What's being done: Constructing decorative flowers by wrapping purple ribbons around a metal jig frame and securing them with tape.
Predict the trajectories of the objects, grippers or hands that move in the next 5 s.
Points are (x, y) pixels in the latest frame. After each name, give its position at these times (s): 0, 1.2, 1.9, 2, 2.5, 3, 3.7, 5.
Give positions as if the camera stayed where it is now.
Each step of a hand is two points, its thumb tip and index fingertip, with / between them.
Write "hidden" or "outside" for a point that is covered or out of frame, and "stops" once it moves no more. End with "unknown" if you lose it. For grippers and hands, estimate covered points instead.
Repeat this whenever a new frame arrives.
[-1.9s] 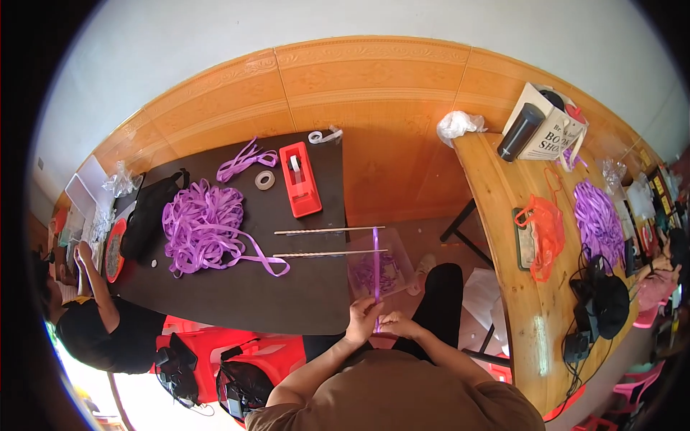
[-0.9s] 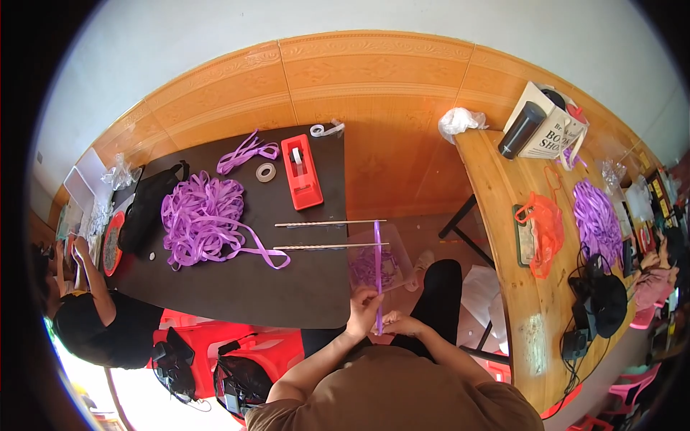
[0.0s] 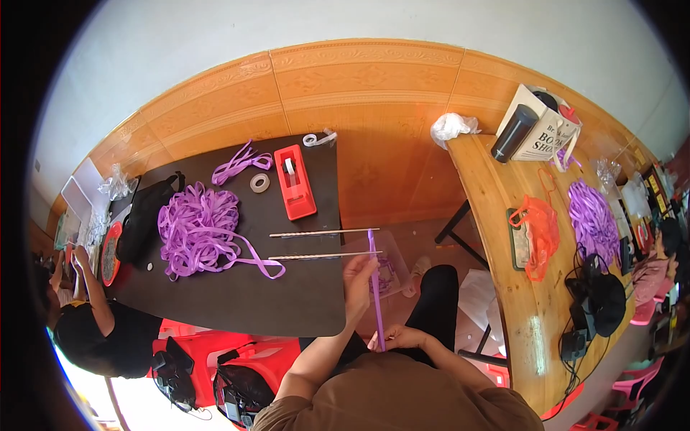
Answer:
purple ribbon: (376, 289) (373, 267) (366, 200) (368, 199) (372, 237) (370, 228) (372, 240) (374, 266)
left hand: (374, 261)/(373, 256) (374, 277)/(383, 276) (353, 301)/(354, 276) (384, 300)/(393, 293) (372, 244)/(361, 228) (371, 233)/(357, 215) (373, 238)/(374, 231) (377, 313)/(391, 317)
right hand: (379, 350)/(374, 350) (395, 266)/(394, 255) (372, 208)/(370, 219) (371, 207)/(370, 217) (367, 218)/(369, 226) (367, 208)/(367, 217) (374, 239)/(378, 244) (379, 306)/(369, 288)

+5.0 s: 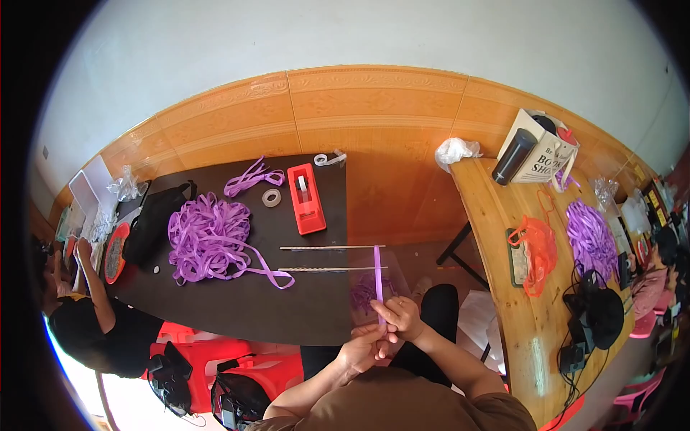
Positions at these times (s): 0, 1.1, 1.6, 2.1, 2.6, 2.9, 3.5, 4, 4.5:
purple ribbon: (378, 282) (377, 284) (380, 278) (378, 247) (378, 251) (378, 259) stops
left hand: (380, 327)/(393, 331) (376, 333)/(387, 338) (376, 315)/(384, 314) (375, 262)/(377, 255) (375, 252)/(373, 243) (376, 258)/(378, 251) (374, 266)/(378, 260) (372, 266)/(379, 262) (367, 275)/(375, 267)
right hand: (382, 320)/(374, 303) (386, 319)/(377, 309) (384, 299)/(379, 290) (374, 226)/(373, 230) (375, 244)/(374, 250) (382, 263)/(377, 262) (379, 287)/(380, 280) (385, 278)/(380, 276) (379, 281)/(376, 285)

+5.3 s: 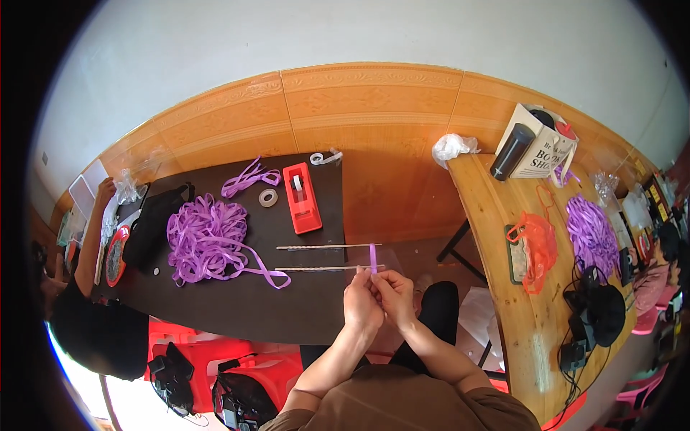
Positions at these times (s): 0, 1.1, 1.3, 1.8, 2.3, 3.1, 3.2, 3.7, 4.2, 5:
piece of clear tape: hidden hidden (301, 199) (307, 214) (321, 224) (370, 249) (371, 248) (370, 252) hidden hidden
left hand: (357, 271)/(378, 268) (358, 267)/(377, 262) (358, 270)/(376, 264) (365, 277)/(382, 270) (356, 270)/(377, 266) (360, 262)/(374, 267) (361, 261)/(374, 267) (366, 256)/(372, 262) (368, 255)/(372, 262) (370, 260)/(372, 266)
right hand: (375, 277)/(371, 281) (303, 199)/(308, 207) (303, 202)/(304, 209) (310, 220)/(314, 226) (326, 228)/(328, 231) (377, 255)/(386, 256) (377, 255)/(386, 256) (376, 254)/(388, 253) (380, 235)/(387, 252) (377, 258)/(372, 259)

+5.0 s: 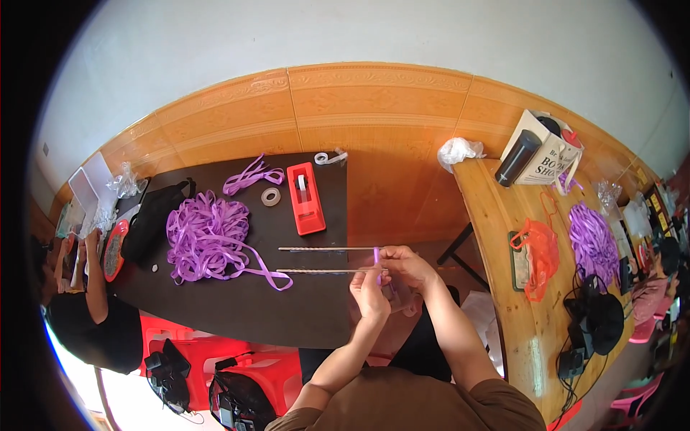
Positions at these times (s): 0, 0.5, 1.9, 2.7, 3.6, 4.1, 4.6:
purple ribbon: (376, 259) (377, 259) (378, 262) (377, 257) (382, 260) (397, 276) hidden
left hand: (374, 263)/(376, 270) (377, 266)/(380, 270) (378, 267)/(380, 266) (377, 267)/(378, 267) (382, 266)/(384, 271) (402, 318)/(403, 313) (382, 341)/(384, 339)
right hand: (381, 261)/(376, 262) (375, 262)/(371, 262) (375, 263)/(375, 261) (384, 263)/(382, 263) (380, 251)/(379, 246) (403, 255)/(407, 246) (510, 135)/(514, 129)

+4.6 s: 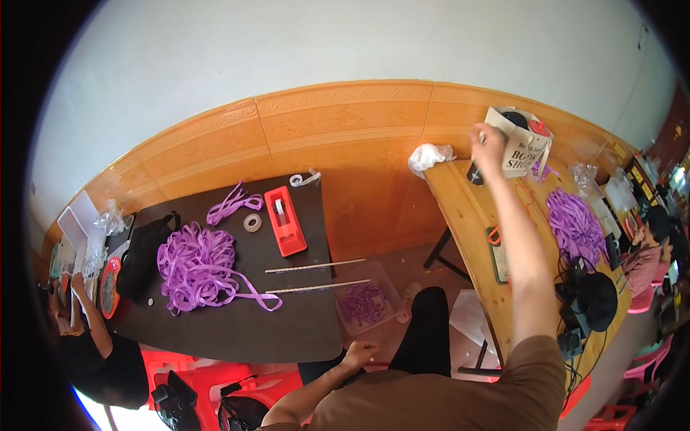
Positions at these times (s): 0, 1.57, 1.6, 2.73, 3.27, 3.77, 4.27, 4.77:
purple ribbon: hidden hidden hidden hidden hidden (288, 278) (380, 272) (385, 284)
black cloth item: (516, 120) (537, 104) (539, 105) (493, 115) (503, 116) stops
left hand: (378, 349)/(379, 348) (367, 357)/(367, 357) (367, 356)/(367, 357) (337, 388)/(351, 384) (211, 275)/(214, 265) (276, 277)/(284, 265) (327, 304)/(327, 286) (275, 314)/(272, 312)
right hand: (475, 136)/(478, 129) (548, 92)/(556, 89) (550, 92)/(558, 89) (505, 101)/(509, 99) (356, 260)/(353, 252) (307, 303)/(298, 254) (440, 258)/(433, 252) (455, 263)/(450, 253)

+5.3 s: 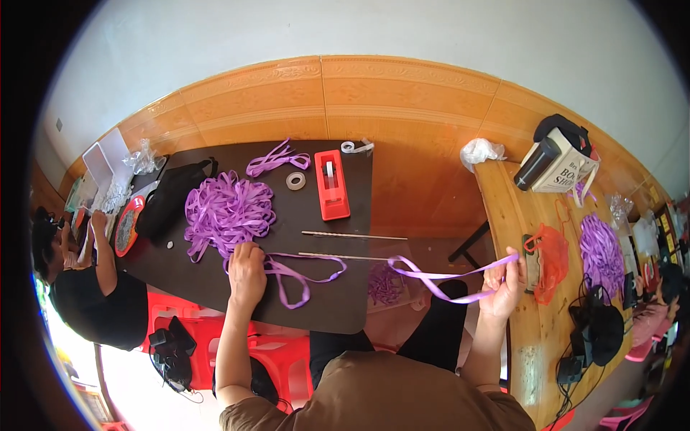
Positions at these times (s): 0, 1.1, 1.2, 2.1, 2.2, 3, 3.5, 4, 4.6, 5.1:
purple ribbon: (447, 280) (421, 305) (418, 304) (401, 243) (397, 243) (397, 264) (401, 275) (416, 242) (406, 243) (394, 249)
left hand: (262, 258)/(261, 256) (416, 308)/(421, 310) (417, 309)/(421, 309) (402, 266)/(406, 261) (399, 262)/(402, 257) (397, 290)/(401, 288) (398, 318)/(402, 316) (416, 274)/(398, 246) (407, 271)/(413, 265) (400, 255)/(405, 252)
right hand: (510, 259)/(506, 249) (435, 304)/(423, 281) (421, 309)/(409, 293) (406, 229)/(400, 223) (400, 230)/(395, 224) (390, 287)/(385, 287) (395, 248)/(394, 247) (426, 237)/(424, 229) (415, 217)/(406, 212) (401, 244)/(389, 221)

